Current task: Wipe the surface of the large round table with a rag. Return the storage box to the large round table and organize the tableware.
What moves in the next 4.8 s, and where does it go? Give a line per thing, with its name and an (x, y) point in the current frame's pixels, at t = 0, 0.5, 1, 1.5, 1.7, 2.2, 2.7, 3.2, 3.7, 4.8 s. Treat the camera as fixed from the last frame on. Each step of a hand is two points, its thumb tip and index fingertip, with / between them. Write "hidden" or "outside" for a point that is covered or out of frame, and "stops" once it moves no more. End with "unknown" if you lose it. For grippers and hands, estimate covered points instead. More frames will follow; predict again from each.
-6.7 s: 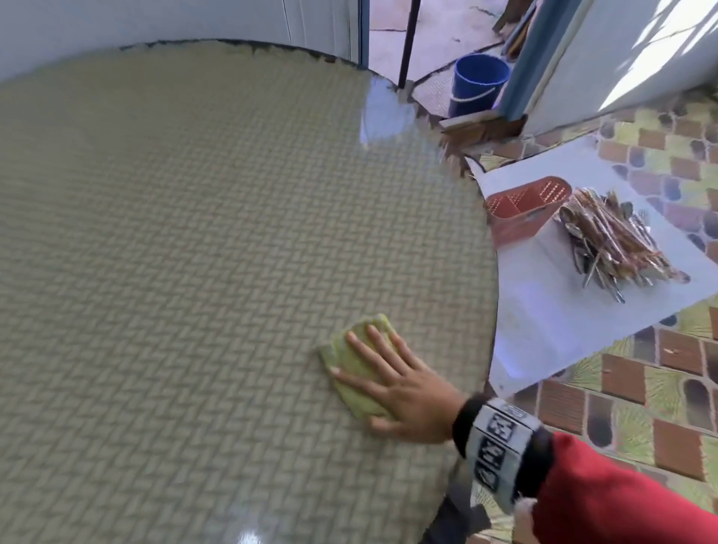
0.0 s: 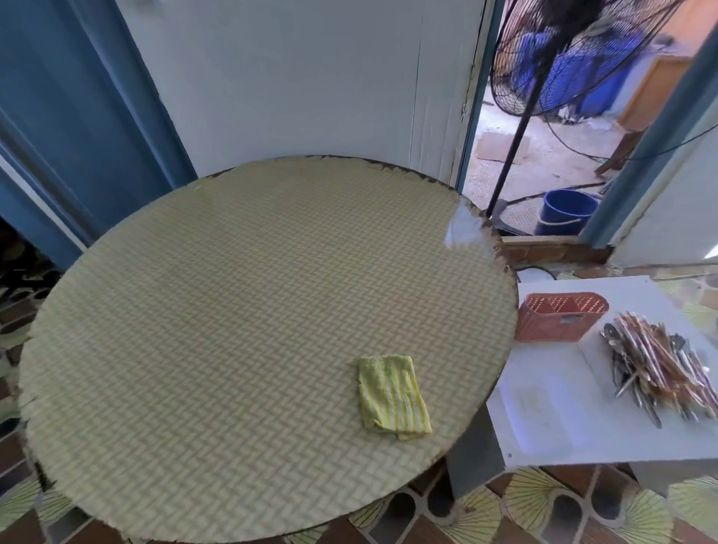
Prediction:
pink plastic storage box: (560, 316) (560, 316) (560, 316) (560, 316) (560, 316) (562, 311) (584, 294) (568, 215) (397, 222) (347, 265)

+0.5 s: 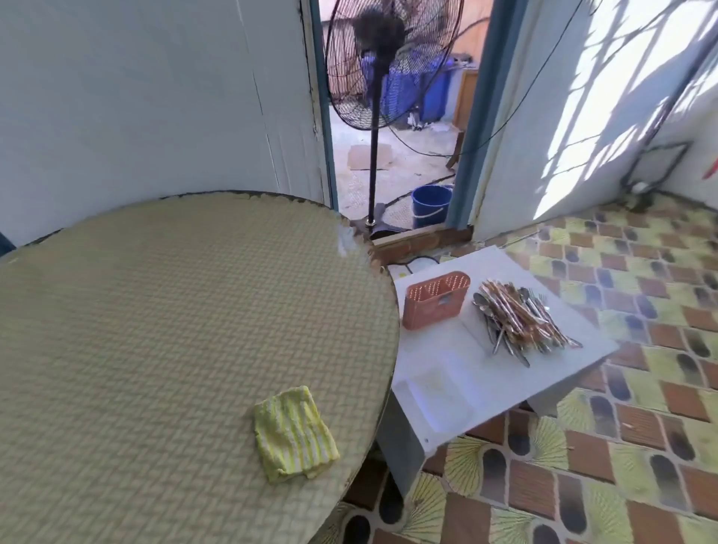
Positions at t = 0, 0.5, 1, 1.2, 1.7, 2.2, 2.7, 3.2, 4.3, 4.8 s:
pink plastic storage box: (435, 299) (435, 299) (435, 299) (435, 299) (438, 294) (449, 275) (411, 213) (254, 255) (215, 311) (220, 309)

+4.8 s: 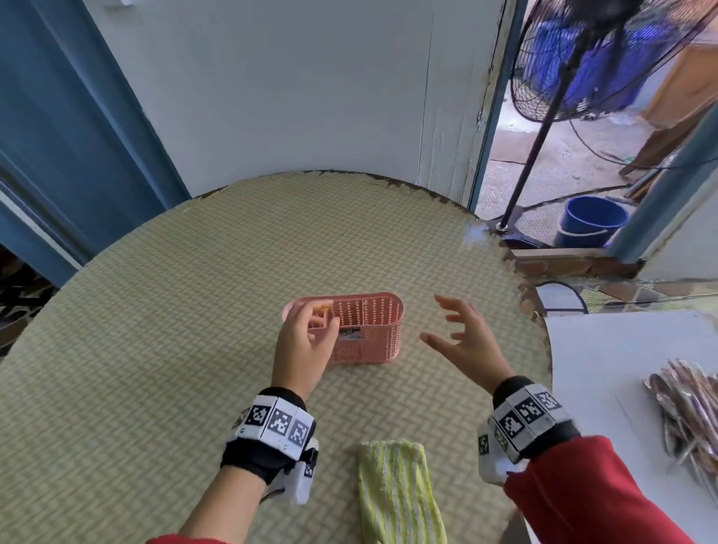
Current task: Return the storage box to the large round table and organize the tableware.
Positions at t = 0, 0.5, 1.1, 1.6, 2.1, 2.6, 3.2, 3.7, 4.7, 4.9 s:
small bunch of chopsticks and spoons: hidden hidden hidden hidden hidden (665, 390) (626, 351) (643, 397) stops
bunch of wrapped chopsticks and cutlery: hidden hidden hidden hidden hidden outside outside (688, 405) outside outside
left hand: (336, 319)/(335, 303) (651, 515)/(673, 522) outside outside/(705, 409) (699, 405)/(693, 409) (685, 402)/(669, 407) (640, 359)/(634, 364) (663, 399)/(651, 416) (662, 412)/(638, 411) (651, 408)/(648, 415)
right hand: (421, 337)/(435, 301) outside outside outside outside outside outside (702, 425)/(704, 423) outside outside

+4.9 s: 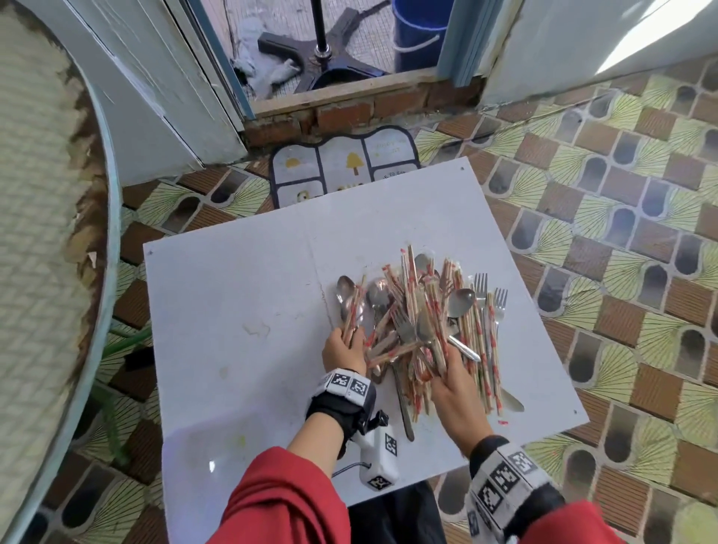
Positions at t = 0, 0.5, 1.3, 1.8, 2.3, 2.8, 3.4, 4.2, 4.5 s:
small bunch of chopsticks and spoons: (352, 320) (307, 294) (146, 332) (112, 370) (127, 381) (125, 420) outside outside outside
bunch of wrapped chopsticks and cutlery: (435, 331) (449, 306) (328, 358) (303, 402) (261, 394) (247, 412) (169, 439) outside outside
left hand: (361, 328)/(359, 335) (309, 308)/(303, 307) (171, 331)/(174, 344) (127, 350)/(125, 361) (133, 350)/(141, 357) (125, 391)/(142, 390) outside outside outside
right hand: (435, 374)/(426, 341) (459, 345)/(479, 316) (298, 402)/(315, 397) (271, 426)/(284, 424) (215, 393)/(249, 409) (213, 412)/(219, 409) (149, 404)/(138, 409) outside outside

